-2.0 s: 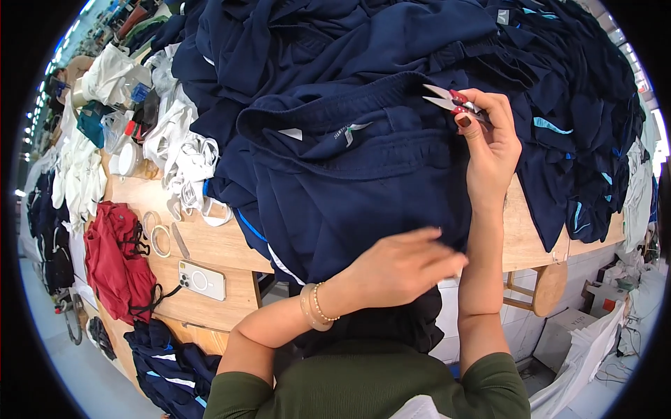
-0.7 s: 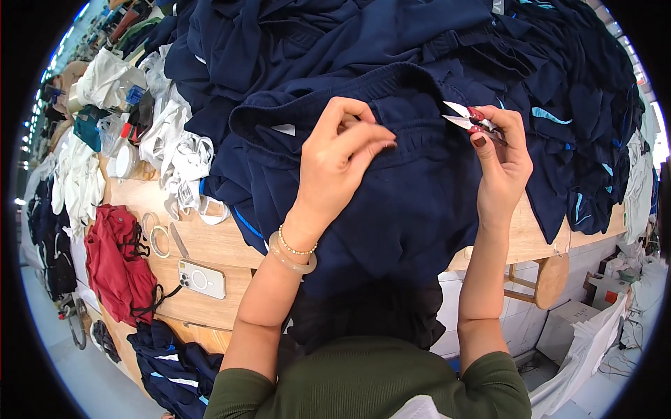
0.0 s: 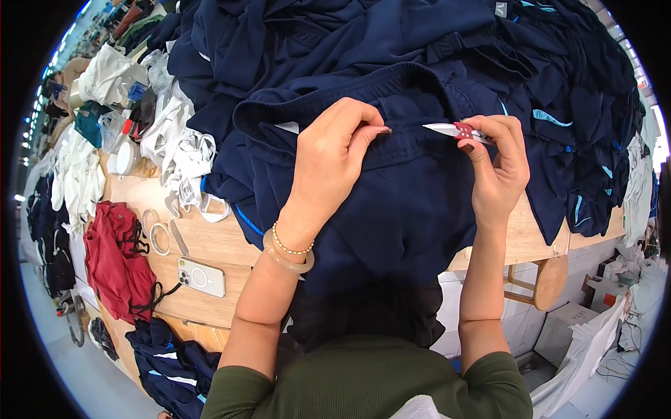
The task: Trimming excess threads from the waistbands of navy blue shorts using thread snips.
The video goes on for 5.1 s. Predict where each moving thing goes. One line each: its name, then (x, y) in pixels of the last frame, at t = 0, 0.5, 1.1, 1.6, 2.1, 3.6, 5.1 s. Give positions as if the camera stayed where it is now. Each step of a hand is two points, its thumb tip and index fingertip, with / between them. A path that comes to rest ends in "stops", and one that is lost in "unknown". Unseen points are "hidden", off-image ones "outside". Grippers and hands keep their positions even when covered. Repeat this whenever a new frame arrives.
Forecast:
red-handled thread snips: (461, 132) (436, 141) (428, 134) (421, 133) (456, 114) (497, 109) (519, 30)
navy blue shorts: (377, 199) (372, 200) (371, 199) (372, 199) (364, 190) (386, 190) (397, 189)
left hand: (376, 126)/(371, 125) (382, 116)/(375, 97) (384, 114)/(370, 97) (383, 116)/(364, 101) (299, 87)/(302, 64) (357, 101)/(374, 104) (350, 94)/(385, 104)
right hand: (453, 139)/(465, 123) (432, 147)/(445, 131) (421, 142)/(434, 126) (417, 142)/(430, 124) (447, 123)/(457, 109) (461, 101)/(467, 89) (479, 41)/(439, 28)

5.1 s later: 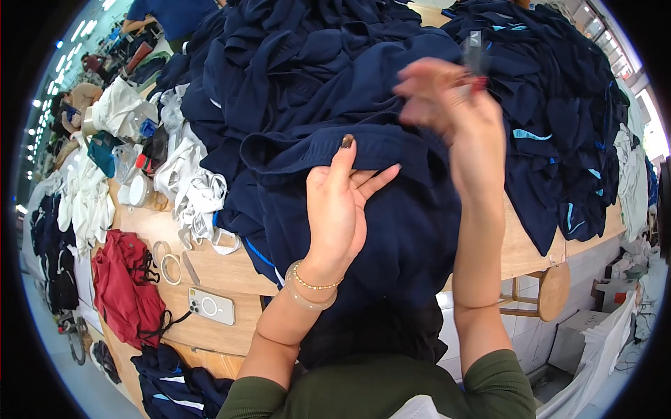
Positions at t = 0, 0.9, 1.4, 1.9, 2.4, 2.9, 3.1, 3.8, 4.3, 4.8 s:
red-handled thread snips: (476, 68) (445, 167) (432, 165) (428, 160) (452, 148) (499, 209) (461, 209) (450, 178) (513, 136) (485, 136)
navy blue shorts: (383, 215) (380, 218) (383, 222) (381, 221) (381, 222) (386, 223) (390, 230) (359, 218) (377, 220) (372, 217)
left hand: (343, 141)/(371, 147) (359, 150)/(380, 151) (361, 152)/(386, 153) (355, 152)/(380, 149) (354, 151)/(382, 150) (355, 151)/(384, 152) (372, 179)/(398, 181) (272, 187)/(264, 161) (228, 163)/(247, 155) (273, 148)/(281, 146)
right hand: (442, 86)/(411, 78) (429, 178)/(450, 164) (419, 176)/(438, 160) (414, 171)/(434, 155) (436, 158)/(457, 141) (462, 183)/(462, 198) (440, 188)/(439, 190) (442, 169)/(442, 156) (498, 133)/(489, 128) (464, 136)/(456, 133)

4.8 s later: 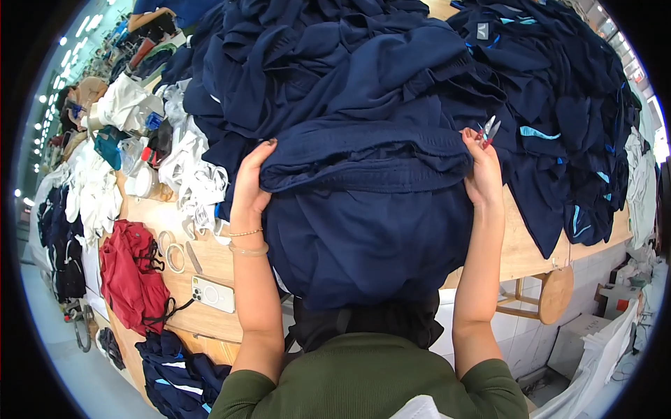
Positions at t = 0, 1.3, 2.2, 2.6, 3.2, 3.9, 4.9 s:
red-handled thread snips: (488, 134) (482, 138) (438, 165) (425, 165) (426, 163) (425, 154) (437, 135)
navy blue shorts: (367, 215) (396, 218) (391, 223) (391, 224) (389, 225) (390, 223) (396, 225)
left hand: (271, 144)/(279, 142) (398, 151)/(395, 149) (393, 176)/(389, 180) (397, 175)/(395, 181) (396, 176)/(394, 182) (397, 181)/(396, 186) (417, 149)/(422, 160)
right hand: (465, 133)/(457, 130) (459, 130)/(449, 131) (440, 167)/(446, 180) (427, 167)/(436, 181) (429, 164)/(435, 176) (428, 156)/(434, 170) (440, 136)/(439, 152)

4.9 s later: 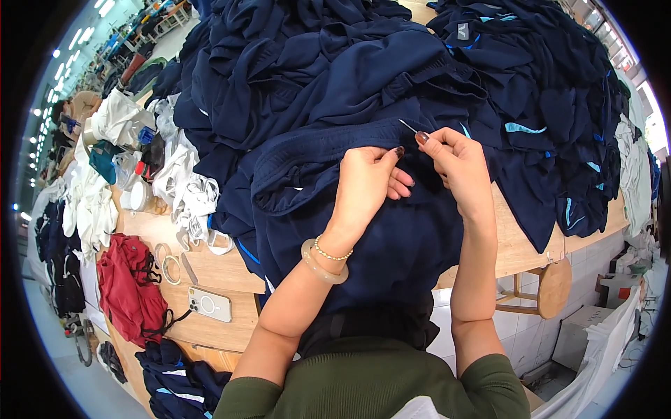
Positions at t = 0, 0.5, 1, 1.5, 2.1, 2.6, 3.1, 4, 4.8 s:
red-handled thread snips: (418, 134) (407, 122) (423, 159) (410, 169) (410, 158) (418, 146) (421, 152) (380, 123) (366, 135)
navy blue shorts: (383, 225) (381, 229) (378, 233) (377, 234) (379, 230) (382, 243) (364, 222) (346, 212) (342, 209)
left hand: (400, 149)/(406, 159) (387, 169)/(397, 178) (390, 192)/(395, 199) (394, 191)/(398, 198) (391, 189)/(396, 195) (385, 218)/(385, 216) (345, 152)/(339, 148) (340, 155)/(335, 148) (327, 143)/(326, 141)
right hand: (421, 135)/(421, 150) (409, 123)/(405, 135) (425, 158)/(430, 169) (412, 169)/(425, 180) (411, 158)/(423, 169) (420, 145)/(423, 157) (422, 154)/(425, 165) (386, 130)/(377, 128) (371, 142)/(370, 124)

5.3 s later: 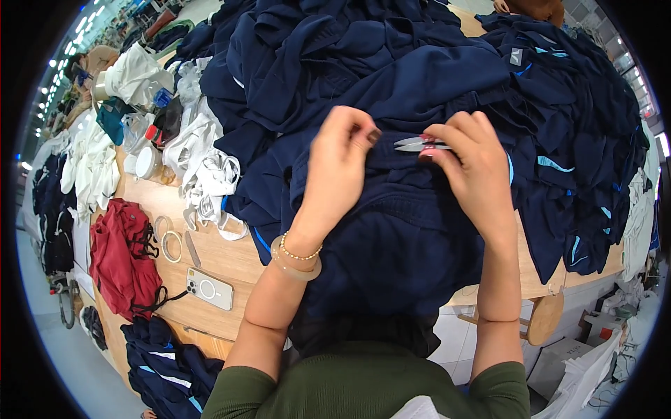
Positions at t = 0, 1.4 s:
red-handled thread snips: (424, 144) (512, 156)
left hand: (361, 126)/(365, 128) (300, 136)/(307, 137)
right hand: (432, 153)/(437, 137) (493, 157)/(491, 153)

